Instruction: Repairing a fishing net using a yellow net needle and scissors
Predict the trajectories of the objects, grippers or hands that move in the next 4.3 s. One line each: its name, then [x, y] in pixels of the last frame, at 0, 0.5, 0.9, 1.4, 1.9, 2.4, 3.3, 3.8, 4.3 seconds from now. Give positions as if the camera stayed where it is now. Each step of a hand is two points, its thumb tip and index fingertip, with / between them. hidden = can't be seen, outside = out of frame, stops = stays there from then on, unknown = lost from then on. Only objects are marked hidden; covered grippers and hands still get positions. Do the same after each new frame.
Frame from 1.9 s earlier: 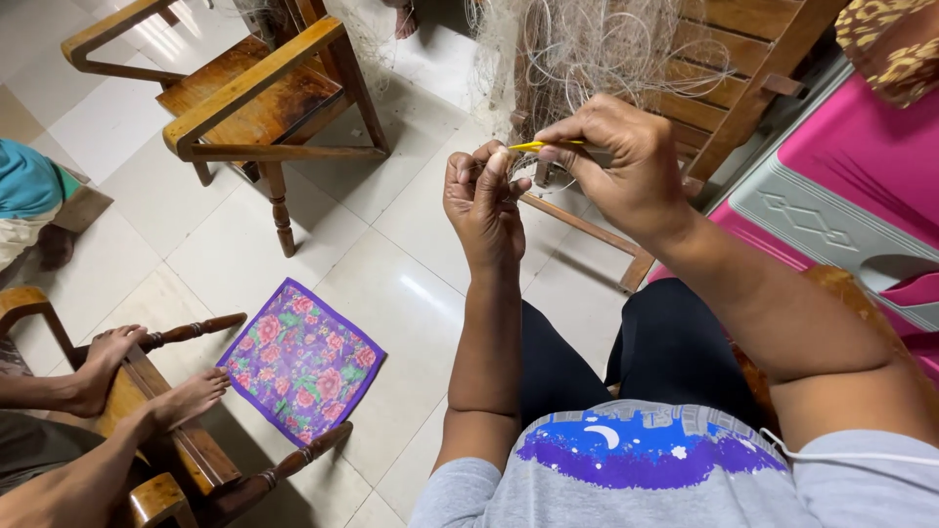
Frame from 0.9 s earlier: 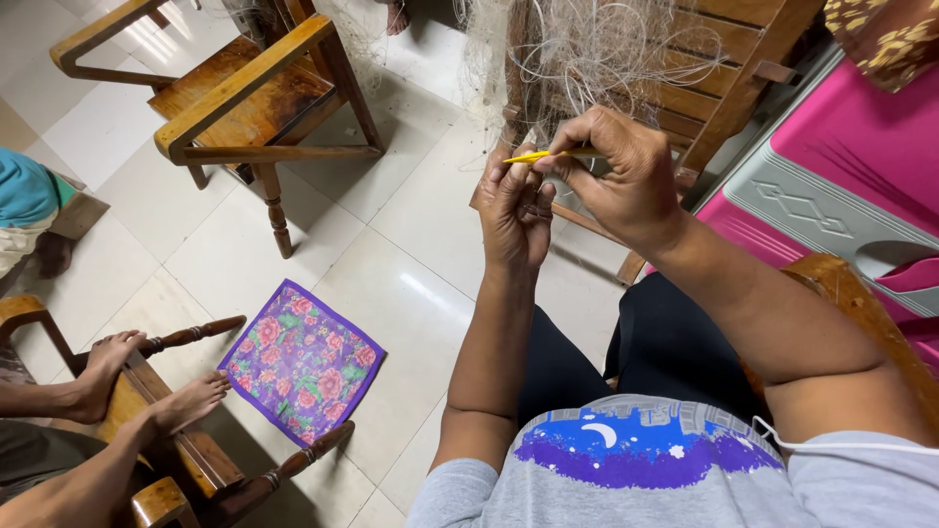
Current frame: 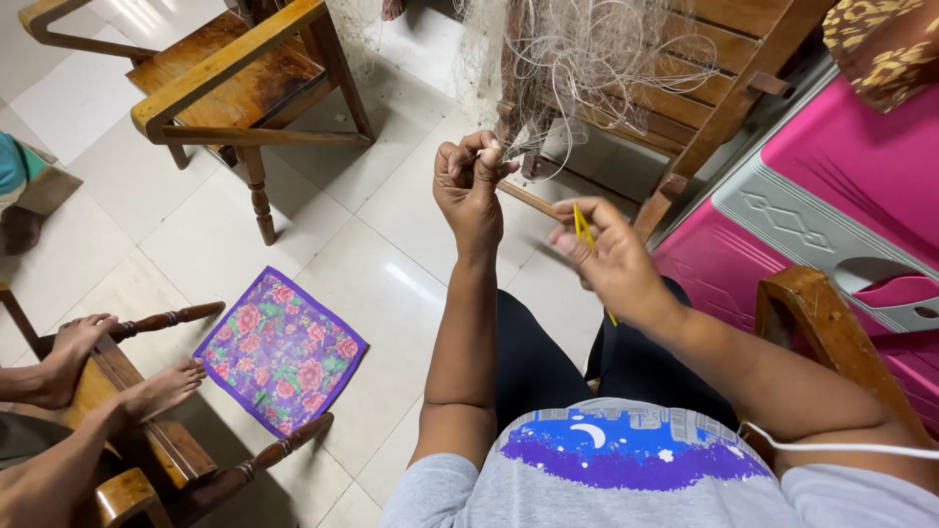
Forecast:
yellow net needle: [593, 257] [655, 228] [655, 219] [631, 247] [623, 241] [560, 161] [583, 152] [557, 163] [546, 163]
left hand: [492, 147]/[464, 170] [511, 168]/[468, 173] [527, 163]/[483, 171] [511, 165]/[467, 160] [515, 166]/[471, 157] [511, 169]/[474, 165] [516, 170]/[495, 169] [491, 157]/[515, 167] [515, 156]/[522, 167]
right hand: [558, 234]/[559, 206] [593, 216]/[577, 202] [597, 204]/[585, 195] [574, 238]/[561, 231] [574, 236]/[560, 226] [563, 144]/[557, 157] [542, 146]/[559, 139] [552, 158]/[563, 153] [541, 159]/[544, 151]

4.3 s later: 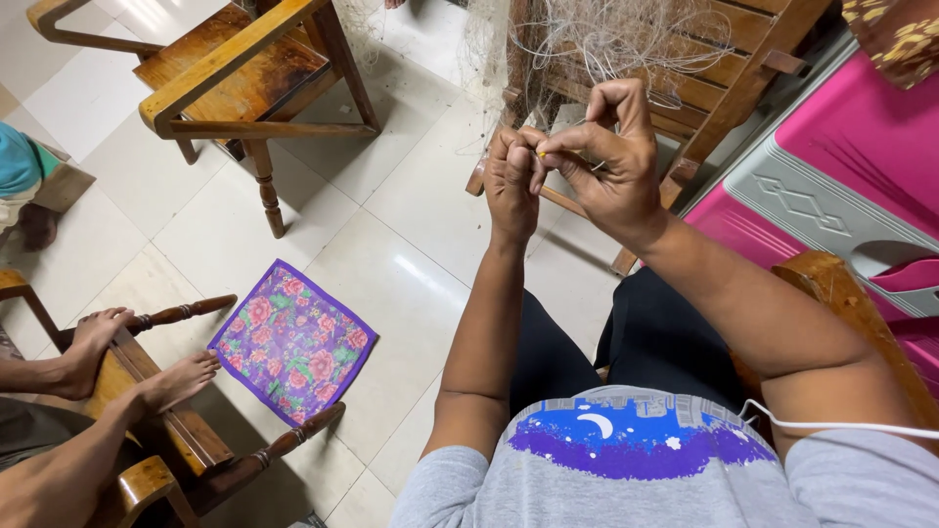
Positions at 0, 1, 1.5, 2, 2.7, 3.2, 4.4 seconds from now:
yellow net needle: [549, 155] [727, 36] [668, 56] [694, 40] [586, 136] [572, 150] [667, 202]
translucent fishing net: [594, 47] [584, 58] [568, 55] [582, 59] [591, 49] [591, 44] [613, 39]
left hand: [518, 149]/[526, 159] [539, 145]/[500, 169] [517, 140]/[503, 176] [535, 144]/[507, 185] [543, 146]/[521, 173] [564, 161]/[539, 184] [531, 183]/[520, 189]
right hand: [544, 152]/[547, 143] [818, 19]/[816, 18] [678, 60]/[635, 30] [695, 33]/[674, 43] [573, 129]/[572, 129] [570, 156]/[572, 128] [624, 156]/[602, 154]

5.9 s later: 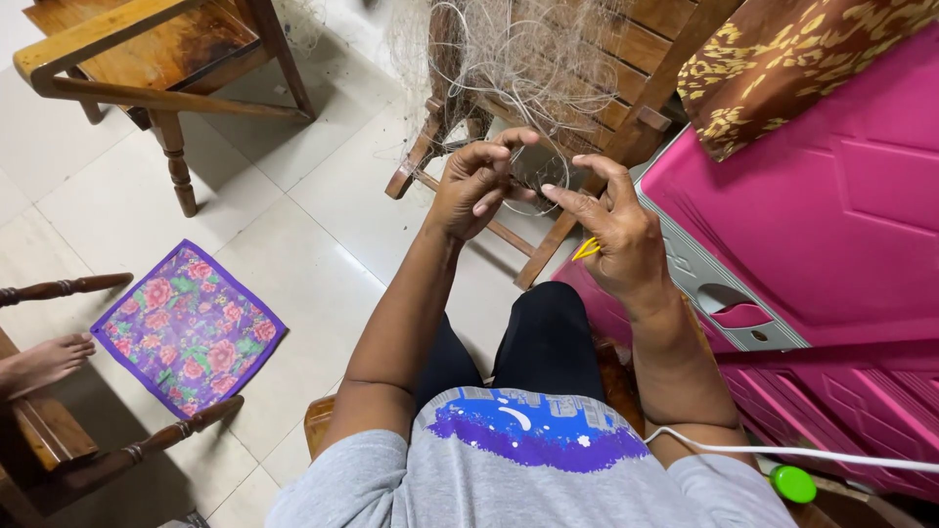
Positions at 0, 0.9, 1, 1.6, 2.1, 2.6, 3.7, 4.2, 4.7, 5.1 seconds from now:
yellow net needle: [590, 248] [597, 262] [595, 260] [622, 235] [708, 218] [903, 197] [901, 208] [888, 158] [828, 134] [572, 250]
translucent fishing net: [511, 70] [517, 67] [518, 64] [516, 40] [522, 16] [514, 20] [512, 37] [501, 52] stops
left hand: [506, 166]/[505, 157] [512, 193]/[512, 162] [509, 197]/[515, 156] [465, 204]/[529, 127] [522, 198]/[601, 98] [552, 214]/[597, 100] [465, 152]/[584, 121] [470, 115]/[598, 116] [455, 150]/[575, 97] [456, 167]/[553, 91]
right hand: [589, 200]/[547, 190] [597, 206]/[546, 211] [593, 204]/[541, 211] [589, 203]/[547, 203] [718, 178]/[700, 152] [887, 183]/outside [882, 192]/outside [885, 159]/outside [792, 117]/[778, 76] [560, 239]/[543, 205]

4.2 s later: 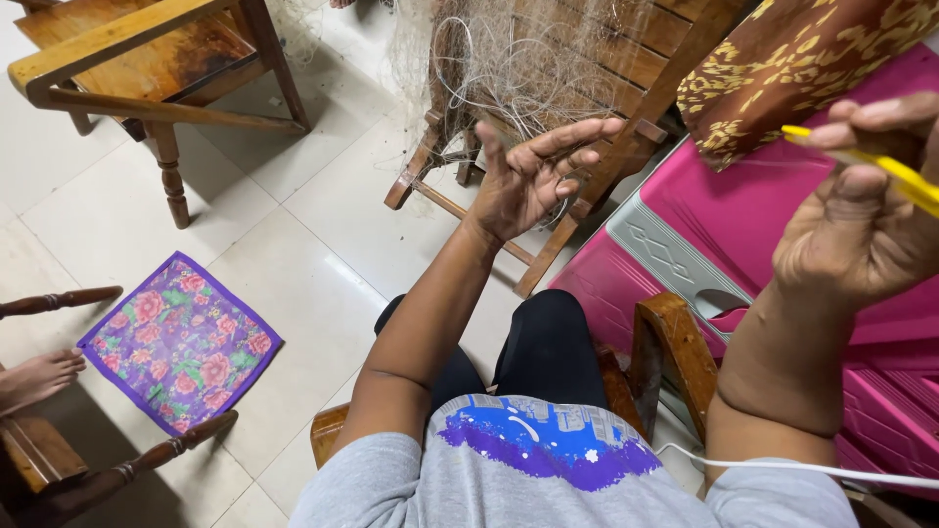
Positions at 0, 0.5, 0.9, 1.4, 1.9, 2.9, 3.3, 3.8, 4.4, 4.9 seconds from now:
yellow net needle: [877, 164] [825, 142] [580, 255] [534, 273] [477, 260] [598, 206] [624, 176] [627, 194] [626, 200] [636, 187]
translucent fishing net: [506, 66] [506, 63] [506, 66] [510, 67] [515, 70] [517, 83] [520, 87] [523, 94] [525, 102] [523, 108]
left hand: [477, 126]/[599, 127] [464, 160]/[577, 109] [464, 176]/[556, 103] [462, 185]/[551, 104] [434, 172]/[526, 86] [398, 149]/[492, 73] [400, 144]/[499, 87] [408, 150]/[516, 107] [402, 145]/[500, 107] [399, 137]/[496, 109]
right hand: [874, 165]/outside [792, 126]/[776, 89] [567, 244]/[551, 211] [518, 270]/[501, 229] [473, 254]/[461, 205] [563, 187]/[576, 164] [577, 164]/[581, 172] [591, 170]/[590, 178] [589, 174]/[590, 182] [600, 162]/[601, 170]

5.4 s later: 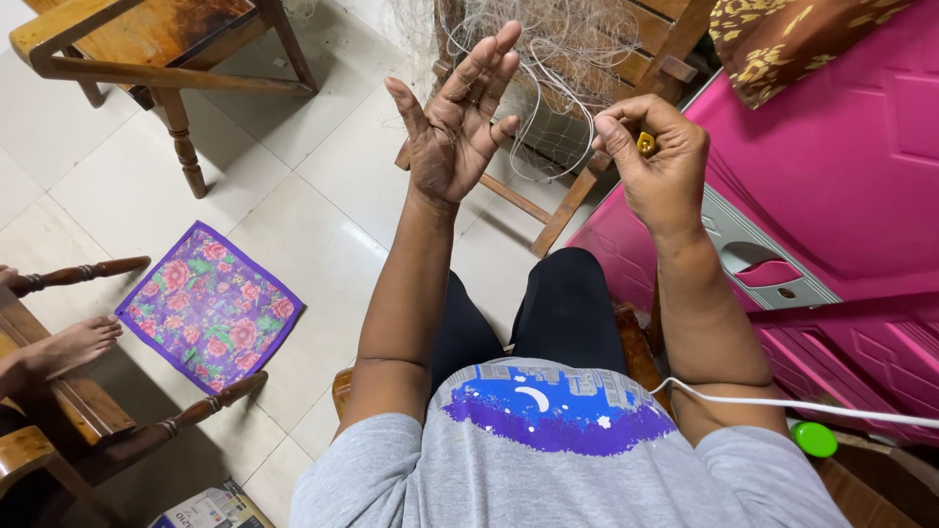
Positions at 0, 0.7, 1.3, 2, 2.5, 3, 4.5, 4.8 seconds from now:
yellow net needle: [644, 142] [629, 167] [571, 234] [512, 274] [522, 266] [490, 262] [411, 196] [407, 189]
translucent fishing net: [531, 47] [524, 35] [521, 33] [515, 38] [510, 33] [506, 27] [498, 42] [499, 41]
left hand: [390, 82]/[495, 45] [387, 89]/[498, 52] [384, 112]/[493, 56] [401, 151]/[460, 92] [404, 138]/[444, 114] [398, 121]/[448, 140] [393, 134]/[413, 163] [391, 128]/[409, 161]
right hand: [599, 116]/[602, 123] [583, 140]/[576, 141] [514, 233]/[512, 216] [485, 285]/[460, 254] [500, 276]/[478, 245] [469, 271]/[445, 244] [669, 211]/[659, 205] [662, 352]/[652, 351]

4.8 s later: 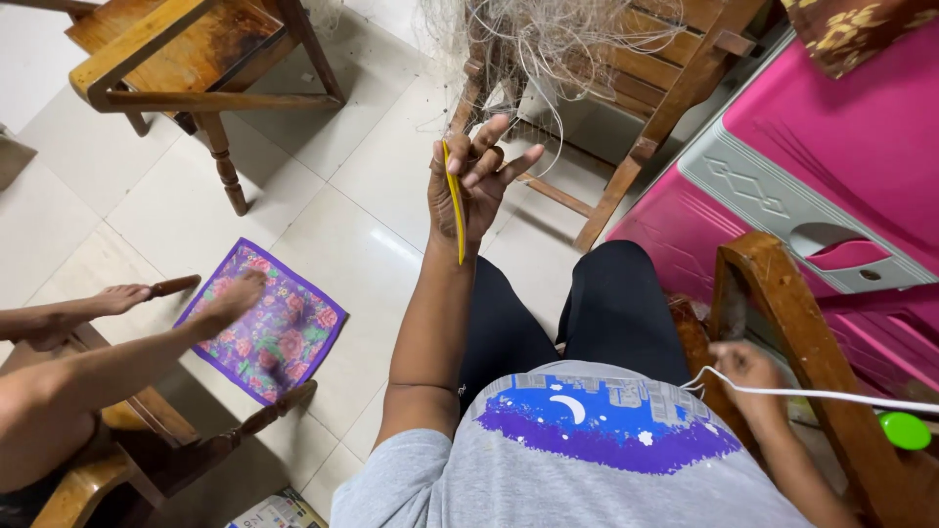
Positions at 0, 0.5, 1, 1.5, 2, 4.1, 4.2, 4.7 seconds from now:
yellow net needle: [456, 202] [460, 198] [470, 196] [475, 197] [482, 204] [470, 203] [469, 202] [451, 207]
translucent fishing net: [546, 44] [549, 42] [546, 40] [551, 51] [556, 62] [540, 59] stops
left hand: [438, 142]/[456, 173] [442, 138]/[455, 164] [452, 134]/[467, 165] [459, 135]/[471, 163] [468, 144]/[478, 174] [451, 137]/[466, 170] [450, 139]/[465, 169] [431, 144]/[443, 173]
right hand: [722, 349]/[711, 348] [698, 383]/[692, 354] [709, 372]/[694, 351] [724, 363]/[708, 354] [785, 340]/[835, 314] outside outside [804, 430]/[811, 422]

